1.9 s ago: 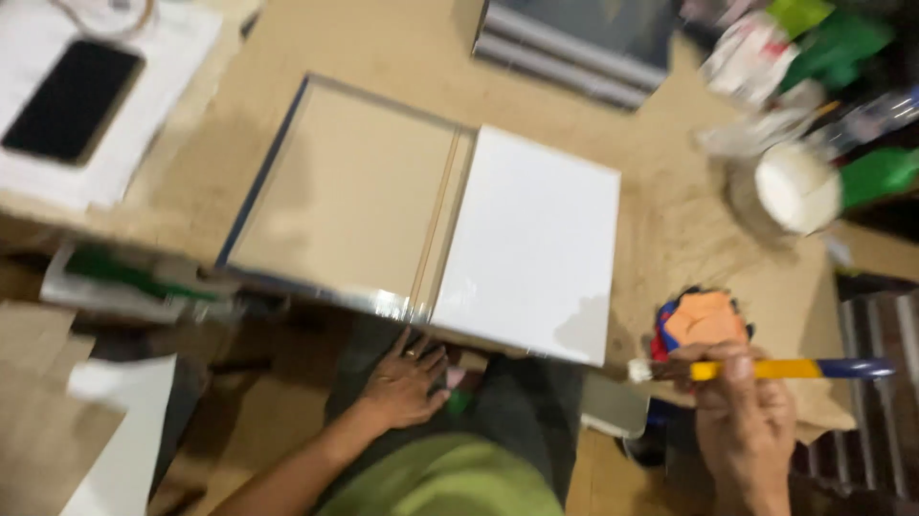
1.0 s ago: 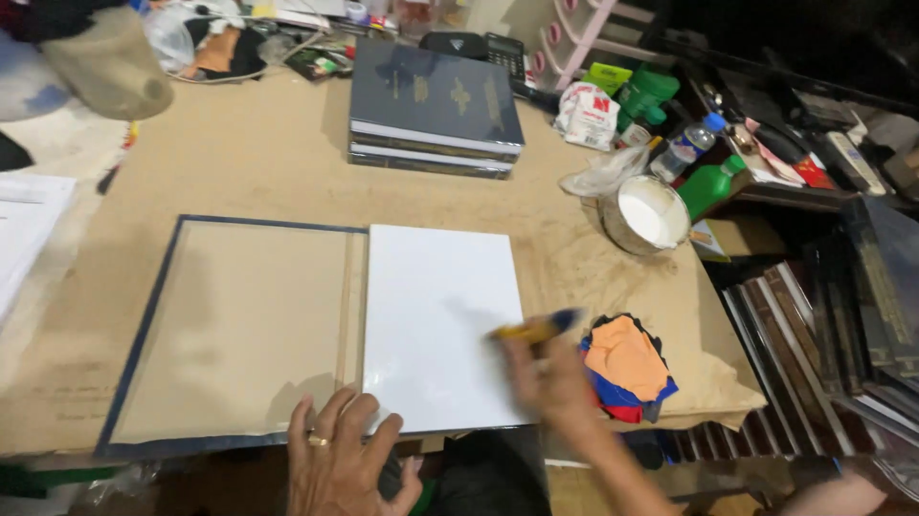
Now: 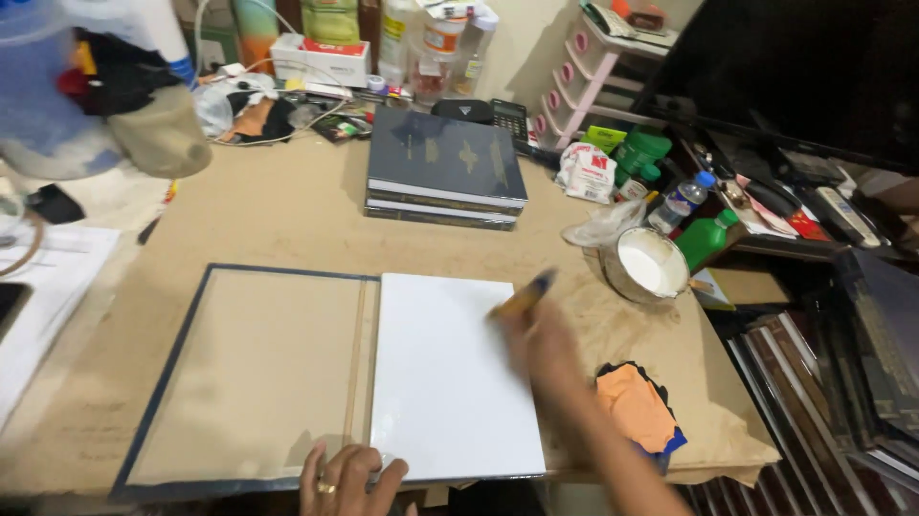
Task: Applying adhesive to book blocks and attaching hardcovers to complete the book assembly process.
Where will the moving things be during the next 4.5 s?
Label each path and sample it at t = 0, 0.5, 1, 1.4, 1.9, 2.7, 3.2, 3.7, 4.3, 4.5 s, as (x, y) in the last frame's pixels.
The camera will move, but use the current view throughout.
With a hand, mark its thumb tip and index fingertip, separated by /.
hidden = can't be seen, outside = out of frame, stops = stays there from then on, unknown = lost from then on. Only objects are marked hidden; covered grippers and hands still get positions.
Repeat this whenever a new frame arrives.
yellow and blue glue brush: (520, 301) (526, 260) (473, 247) (404, 276) (409, 485) (745, 246) (685, 235) (705, 262) (438, 270) (375, 264)
left hand: (414, 495)/(400, 477) (398, 458)/(383, 470) (392, 459)/(384, 470) (386, 466)/(391, 482) outside/(362, 482) (312, 367)/(309, 331) (305, 361)/(297, 343) (307, 360)/(297, 360) (307, 359)/(300, 338) (308, 359)/(300, 341)
right hand: (501, 322)/(496, 339) (507, 283)/(509, 289) (461, 271)/(459, 262) (416, 271)/(429, 309) (444, 453)/(428, 478) (724, 243)/(736, 241) (661, 245)/(677, 254) (688, 266)/(701, 270) (437, 290)/(433, 274) (379, 282)/(379, 269)

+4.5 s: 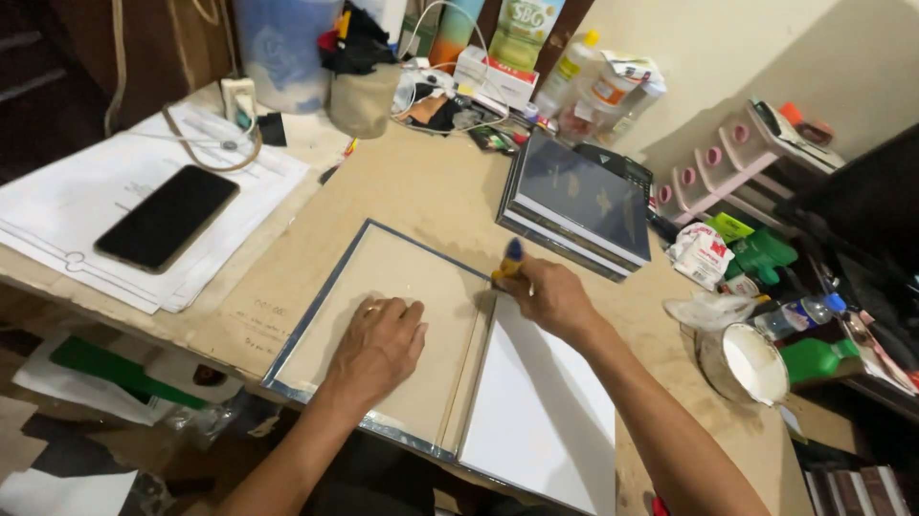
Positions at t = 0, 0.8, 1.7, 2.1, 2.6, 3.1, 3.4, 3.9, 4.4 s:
yellow and blue glue brush: (507, 268) (472, 356) (496, 260) (440, 453) (581, 322) (516, 263) (453, 414) (497, 237) (578, 371)
left hand: (425, 330)/(421, 311) (411, 330)/(411, 324) (413, 323)/(412, 320) (410, 326)/(409, 327) (413, 321)/(410, 323) (414, 321)/(410, 319) (407, 323)/(404, 330) (412, 313)/(407, 319) (411, 319)/(407, 323)
right hand: (505, 285)/(508, 274) (479, 361)/(487, 356) (496, 286)/(498, 279) (453, 457)/(439, 453) (578, 333)/(576, 314) (504, 269)/(509, 267) (474, 411)/(446, 412) (488, 248)/(503, 252) (547, 402)/(546, 377)

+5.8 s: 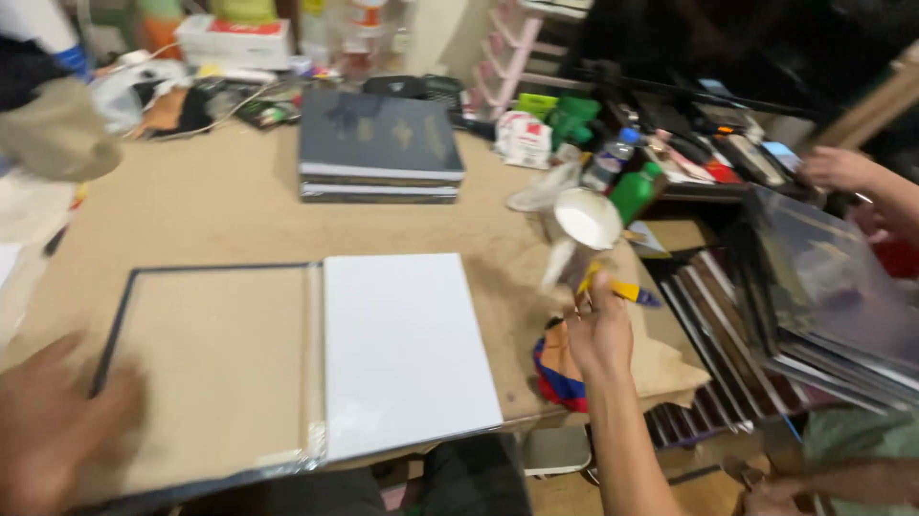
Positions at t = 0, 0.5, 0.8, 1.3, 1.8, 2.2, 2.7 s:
right hand: (583, 281)/(593, 293) (579, 292)/(571, 302) (524, 429)/(505, 441) (521, 417)/(499, 416) (497, 305)/(461, 329) (485, 354)/(464, 361) (484, 364)/(466, 362)

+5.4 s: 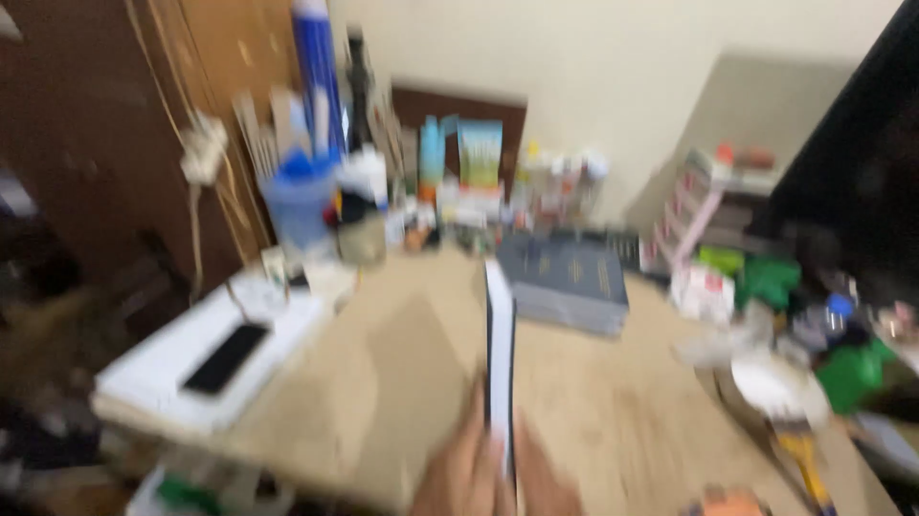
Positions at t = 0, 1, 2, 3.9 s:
dark hardcover book with white endpaper: (500, 365) (494, 342) (577, 422) (559, 419)
left hand: (488, 429)/(476, 361) (499, 339)/(482, 288) (524, 460)/(550, 413) (490, 369)/(456, 332)

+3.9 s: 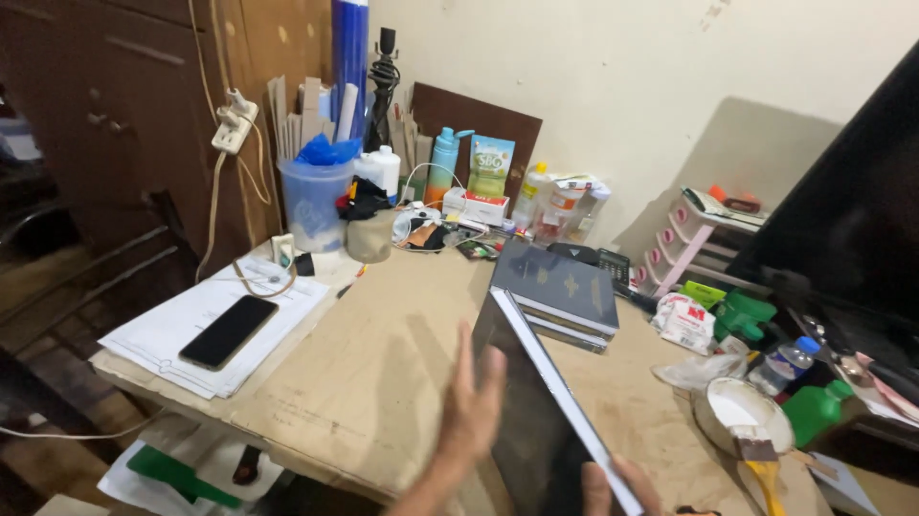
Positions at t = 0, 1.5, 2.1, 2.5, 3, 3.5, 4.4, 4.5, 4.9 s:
dark hardcover book with white endpaper: (546, 409) (478, 427) (473, 429) (487, 423) (489, 418) (487, 420) (481, 431) stops
multicolored cloth rag: (695, 512) (695, 512) (695, 512) (695, 512) (695, 512) (695, 512) (695, 512) (695, 512) outside
left hand: (494, 348)/(462, 314) (478, 343)/(459, 274) (476, 344)/(469, 268) (476, 345)/(470, 269) (476, 347)/(472, 273) (469, 349)/(462, 276) (476, 337)/(470, 266) (471, 335)/(467, 266) (470, 335)/(469, 276)
right hand: (590, 465)/(614, 457) (491, 451)/(495, 423) (556, 399)/(566, 386) (580, 407)/(584, 393) (578, 401)/(609, 386) (621, 386)/(638, 381) outside outside outside

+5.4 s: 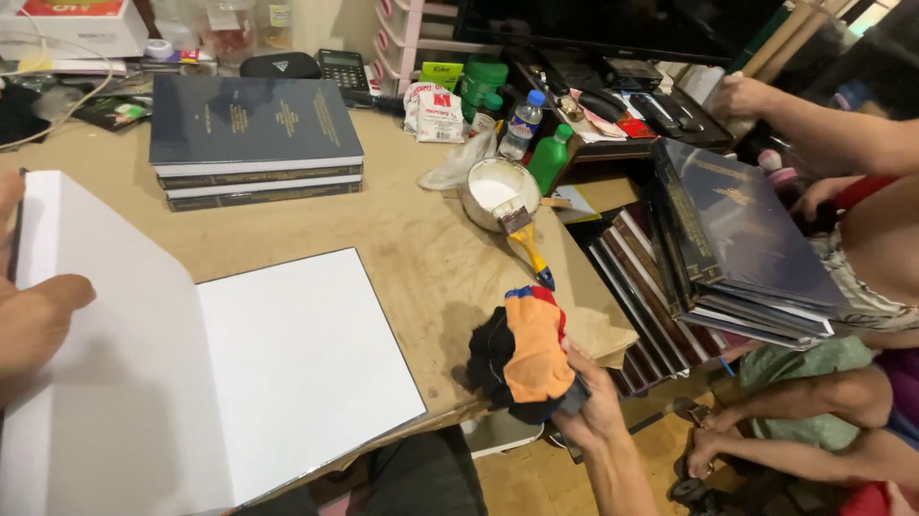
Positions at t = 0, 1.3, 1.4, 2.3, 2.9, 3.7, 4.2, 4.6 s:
dark hardcover book with white endpaper: (215, 384) (216, 379) (215, 382) (196, 379) (218, 382) (174, 391) (215, 379) (227, 380)
multicolored cloth rag: (528, 353) (476, 351) (470, 348) (223, 279) (360, 391) (303, 272) (340, 254) (419, 415)
left hand: (80, 278)/(15, 181) (117, 280)/(48, 188) (118, 268)/(27, 179) (112, 251)/(31, 174) (100, 258)/(15, 163) (87, 278)/outside (106, 250)/(35, 167) (128, 248)/(34, 147)
right hand: (564, 342)/(546, 326) (473, 368)/(464, 333) (472, 354)/(455, 326) (239, 306)/(216, 298) (381, 400)/(376, 402) (327, 294)/(310, 290) (367, 261)/(352, 256) (437, 423)/(416, 411)

